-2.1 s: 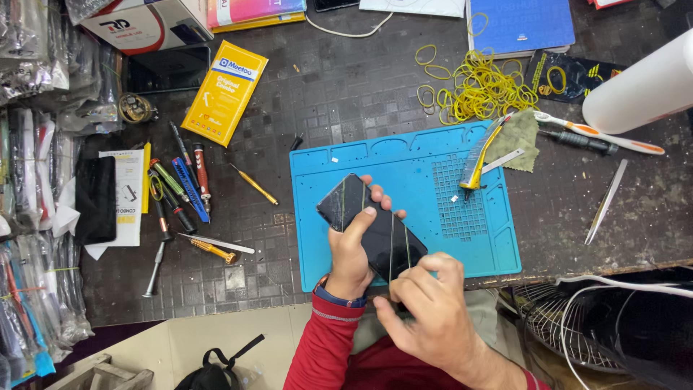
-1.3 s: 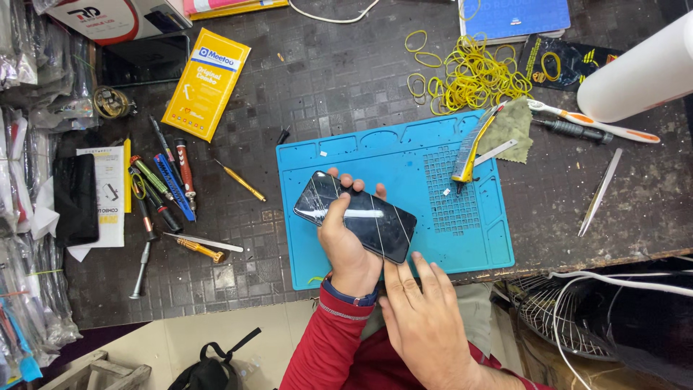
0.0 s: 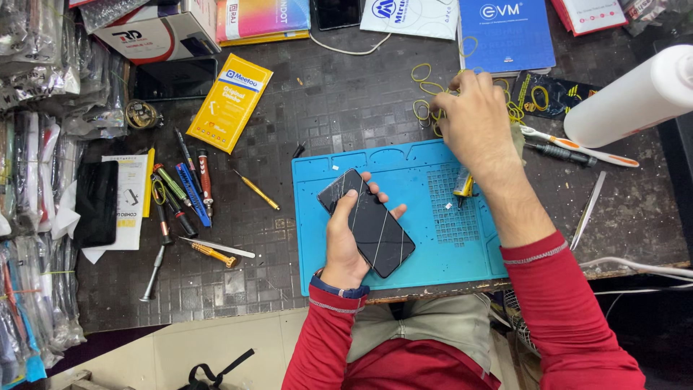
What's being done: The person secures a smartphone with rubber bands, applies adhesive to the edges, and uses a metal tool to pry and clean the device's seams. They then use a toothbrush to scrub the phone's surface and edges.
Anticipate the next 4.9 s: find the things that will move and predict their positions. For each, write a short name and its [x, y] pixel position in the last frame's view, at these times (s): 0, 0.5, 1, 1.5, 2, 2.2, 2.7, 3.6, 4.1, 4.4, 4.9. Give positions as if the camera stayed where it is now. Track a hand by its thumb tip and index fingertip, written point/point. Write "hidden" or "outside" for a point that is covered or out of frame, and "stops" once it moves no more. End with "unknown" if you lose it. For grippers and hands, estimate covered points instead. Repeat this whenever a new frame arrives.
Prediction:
light blue smartphone with black screen: [367, 223] [366, 222] [369, 224] [374, 228] [384, 233] [385, 234] [367, 225] [368, 244] [353, 251] stops
yellow rubber band: hidden hidden hidden [424, 86] [353, 185] [355, 191] [384, 217] [370, 260] [393, 263] [418, 262] [361, 261]
left hand: [354, 191]/[369, 177] [351, 191]/[368, 175] [333, 189]/[375, 176] [326, 192]/[383, 176] [336, 190]/[397, 182] [336, 188]/[398, 183] [312, 194]/[362, 173] [325, 204]/[352, 186] [344, 215]/[353, 181] [324, 223]/[352, 174] [320, 220]/[364, 164]
right hand: [445, 120]/[437, 107] [443, 96]/[442, 86] [421, 96]/[429, 88] [426, 93]/[426, 80] [358, 186]/[347, 174] [361, 192]/[356, 184] [445, 248]/[454, 243] [370, 281]/[387, 278] [435, 286]/[460, 295] [577, 272]/[548, 292] [378, 298]/[402, 283]

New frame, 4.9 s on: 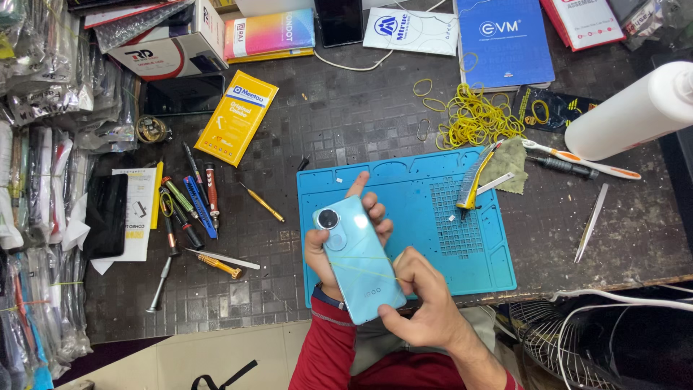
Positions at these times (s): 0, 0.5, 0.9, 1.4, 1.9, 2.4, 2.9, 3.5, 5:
light blue smartphone with black screen: [358, 260] [385, 247] [358, 249] [341, 245] [346, 234] [380, 233] [419, 222] [429, 230] [396, 232]
yellow rubber band: [366, 271] [389, 278] [385, 273] [347, 272] [357, 262] [392, 247] [427, 232] [445, 257] [399, 259]
left hand: [325, 231]/[366, 175] [407, 234]/[385, 189] [342, 235]/[382, 181] [316, 228]/[361, 173] [319, 211]/[340, 172] [348, 210]/[347, 184] [392, 225]/[385, 184] [336, 220]/[363, 209] [320, 222]/[340, 228]
right hand: [383, 307]/[406, 292] [385, 307]/[404, 308] [428, 296]/[442, 300] [389, 303]/[377, 292] [414, 274]/[408, 263] [400, 276]/[412, 255] [412, 267]/[468, 229] [443, 253]/[440, 244] [453, 226]/[474, 205]

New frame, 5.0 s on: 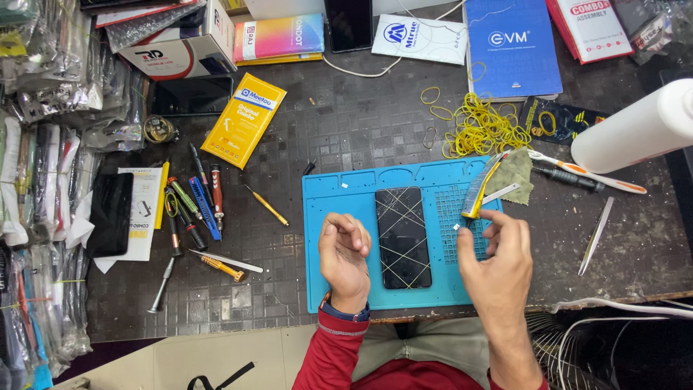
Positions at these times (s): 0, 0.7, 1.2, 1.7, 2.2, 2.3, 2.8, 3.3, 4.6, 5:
yellow T-7000 glue tube: [480, 187] [484, 187] [487, 191] [495, 196] [413, 207] [418, 209] [424, 210] [444, 208] [416, 243] [416, 243]
small black glue cap: [309, 168] [309, 168] [309, 168] [323, 175] [396, 200] [411, 205] [486, 230] [490, 224] [444, 236] [445, 236]
left hand: [329, 224]/[349, 231] [339, 205]/[349, 205] [316, 174]/[304, 166] [317, 175]/[318, 171] [403, 236]/[401, 229] [409, 241]/[405, 232] [418, 236]/[421, 193] [453, 226]/[446, 197] [427, 256]/[428, 233] [424, 256]/[428, 233]
right hand: [462, 234]/[484, 214] [462, 217]/[488, 205] [478, 219]/[499, 207] [490, 221]/[510, 210] [407, 251]/[418, 225] [401, 252]/[411, 230] [485, 233]/[493, 223] [489, 226]/[496, 216] [448, 241]/[451, 224] [448, 241]/[453, 227]

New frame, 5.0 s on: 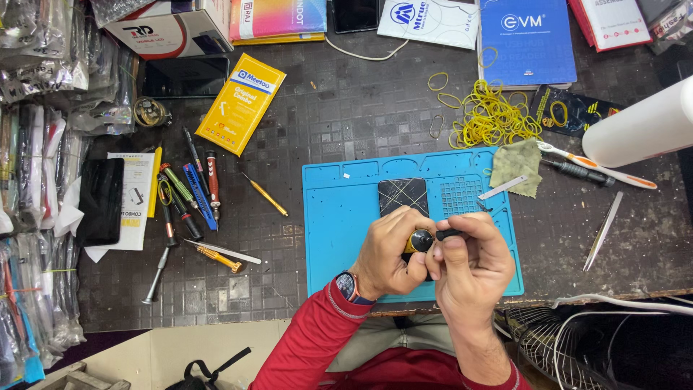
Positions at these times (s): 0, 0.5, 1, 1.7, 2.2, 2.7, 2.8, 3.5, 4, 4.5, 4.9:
light blue smartphone with black screen: [405, 219] [405, 219] [405, 219] [405, 219] [405, 219] [405, 219] [432, 241] [434, 240] [461, 256] [510, 278] [489, 270]
yellow T-7000 glue tube: [417, 242] [417, 241] [421, 242] [424, 234] [281, 119] [263, 132] stops
small black glue cap: [447, 234] [448, 235] [450, 235] [442, 231] [310, 110] [304, 128] stops
long silver tweezers: [603, 231] [603, 231] [603, 231] [603, 231] [603, 231] [603, 231] [603, 231] [614, 226] [607, 217] [575, 276] [527, 270]
left hand: [425, 254]/[430, 230] [426, 251]/[429, 229] [431, 251]/[429, 230] [436, 239]/[427, 211] [299, 126]/[286, 91] [380, 229]/[424, 217] [402, 250]/[438, 237] [392, 250]/[416, 224] [389, 237]/[400, 210] [428, 258]/[438, 234] [414, 260]/[428, 237]
right hand: [450, 239]/[456, 224] [451, 240]/[457, 226] [450, 238]/[456, 226] [440, 238]/[450, 216] [485, 235]/[494, 225] [485, 237]/[489, 231] [486, 236]/[489, 230] [591, 243]/[617, 239] [602, 244]/[609, 228] [535, 278]/[544, 265] [478, 275]/[494, 255]

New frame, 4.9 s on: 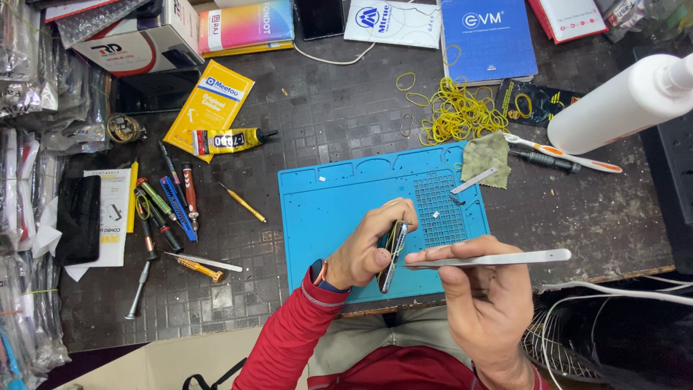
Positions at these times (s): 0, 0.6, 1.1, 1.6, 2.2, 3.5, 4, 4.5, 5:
long silver tweezers: [489, 259] [478, 249] [452, 245] [409, 326] [409, 338] [430, 229] [438, 295] [412, 333] [449, 331]
right hand: [448, 267]/[462, 247] [433, 258]/[450, 237] [415, 257]/[431, 237] [391, 279]/[401, 286] [392, 288]/[403, 308] [406, 261]/[410, 239] [402, 272]/[408, 262] [395, 291]/[395, 283] [405, 289]/[419, 293]

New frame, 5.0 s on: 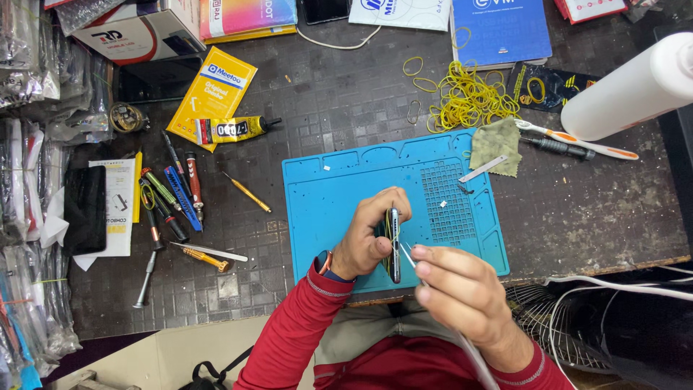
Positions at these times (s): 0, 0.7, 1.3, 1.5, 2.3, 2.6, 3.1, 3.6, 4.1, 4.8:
long silver tweezers: [455, 325] [472, 199] [528, 193] [547, 201] [480, 235] [478, 234] [476, 234] [434, 271] [420, 322] [491, 252]
left hand: [382, 249]/[395, 225] [382, 246]/[412, 203] [383, 247]/[414, 210] [384, 246]/[414, 212] [390, 246]/[409, 223] [391, 247]/[410, 223] [393, 245]/[411, 222] [388, 246]/[398, 224] stops
right hand: [410, 282]/[424, 285] [439, 210]/[444, 197] [478, 185]/[486, 178] [485, 196]/[496, 188] [433, 247]/[440, 226] [434, 244]/[440, 224] [430, 242]/[433, 222] [409, 258]/[410, 242] [403, 277]/[405, 281] [432, 252]/[441, 234]

